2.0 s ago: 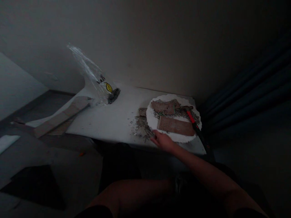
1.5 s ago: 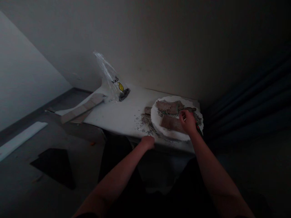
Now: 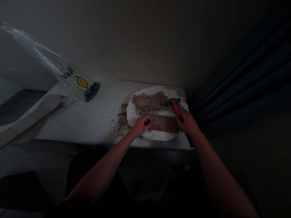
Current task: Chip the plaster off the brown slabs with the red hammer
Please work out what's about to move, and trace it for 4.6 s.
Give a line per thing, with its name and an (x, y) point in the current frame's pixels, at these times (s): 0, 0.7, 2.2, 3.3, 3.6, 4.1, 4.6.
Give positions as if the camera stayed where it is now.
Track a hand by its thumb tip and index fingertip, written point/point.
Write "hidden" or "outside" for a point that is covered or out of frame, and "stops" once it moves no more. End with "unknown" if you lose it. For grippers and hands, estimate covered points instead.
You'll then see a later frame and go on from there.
red-handled hammer: (179, 114) (179, 115) (181, 115) (166, 133) (166, 132) (169, 131) (174, 128)
right hand: (177, 119)/(178, 116) (179, 120)/(178, 118) (181, 123)/(183, 111) (174, 151)/(169, 135) (174, 150)/(169, 134) (173, 147)/(170, 133) (178, 144)/(176, 130)

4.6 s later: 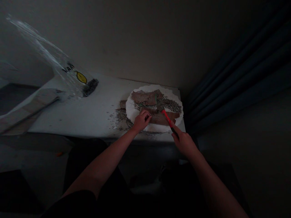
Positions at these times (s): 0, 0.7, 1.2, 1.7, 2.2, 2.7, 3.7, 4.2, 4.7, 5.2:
red-handled hammer: (170, 121) (168, 121) (169, 120) (168, 121) (165, 123) (166, 122) (164, 124) (163, 124) (167, 124) (166, 125)
left hand: (151, 117)/(150, 118) (151, 117)/(150, 118) (151, 117)/(150, 118) (151, 117)/(150, 118) (151, 118)/(150, 119) (151, 117)/(150, 118) (153, 119)/(149, 117) (154, 122)/(149, 112) (132, 115)/(132, 114) (128, 127)/(128, 124)
right hand: (173, 134)/(171, 122) (171, 134)/(170, 122) (172, 133)/(171, 121) (172, 136)/(169, 122) (170, 139)/(166, 125) (171, 139)/(168, 125) (170, 140)/(166, 125) (168, 140)/(164, 126) (171, 137)/(169, 125) (170, 137)/(168, 125)

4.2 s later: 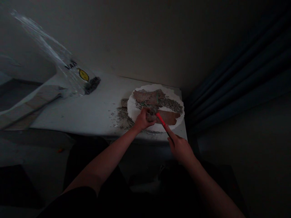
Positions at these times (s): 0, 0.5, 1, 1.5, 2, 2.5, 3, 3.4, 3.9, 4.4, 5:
red-handled hammer: (164, 124) (168, 124) (167, 125) (170, 122) (174, 124) (174, 124) (173, 124) (173, 124) (173, 124) (173, 124) (170, 122)
left hand: (155, 122)/(150, 111) (133, 114)/(132, 113) (129, 126)/(129, 123) (144, 116)/(146, 115) (155, 116)/(156, 117) (148, 118)/(150, 119) (153, 115)/(153, 116) stops
right hand: (169, 140)/(165, 126) (172, 137)/(169, 124) (171, 137)/(169, 125) (173, 135)/(172, 123) (177, 136)/(175, 124) (177, 136)/(175, 124) (177, 136)/(175, 124) (177, 137)/(174, 124) (177, 137)/(174, 124) (176, 136)/(174, 124) (174, 138)/(171, 124)

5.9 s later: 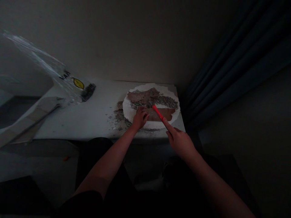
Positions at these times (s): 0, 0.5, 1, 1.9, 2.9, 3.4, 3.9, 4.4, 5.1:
red-handled hammer: (162, 117) (162, 119) (161, 120) (161, 120) (162, 120) (162, 120) (161, 120) (162, 122) (169, 119)
left hand: (149, 115)/(148, 116) (149, 115)/(149, 116) (149, 115)/(149, 116) (149, 115)/(148, 116) (150, 116)/(149, 117) (147, 116)/(147, 110) (144, 116)/(145, 110) (144, 117)/(146, 110) (122, 120)/(122, 119)
right hand: (168, 134)/(163, 119) (168, 134)/(163, 120) (168, 134)/(163, 120) (168, 133)/(163, 119) (168, 134)/(163, 120) (167, 134)/(163, 120) (167, 135)/(163, 121) (167, 136)/(163, 122) (172, 131)/(169, 119)

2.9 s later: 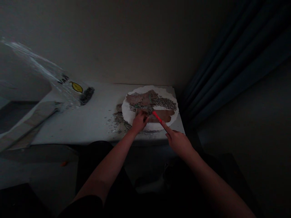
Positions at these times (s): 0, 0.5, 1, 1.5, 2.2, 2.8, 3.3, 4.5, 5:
red-handled hammer: (161, 121) (161, 121) (160, 121) (161, 123) (168, 120) stops
left hand: (149, 117)/(148, 118) (146, 118)/(146, 112) (143, 118)/(144, 111) (143, 118)/(145, 111) (122, 122)/(121, 121) (129, 134)/(128, 131) unknown
right hand: (167, 135)/(162, 121) (166, 135)/(162, 121) (166, 136)/(162, 122) (166, 137)/(162, 124) (171, 132)/(168, 120) stops

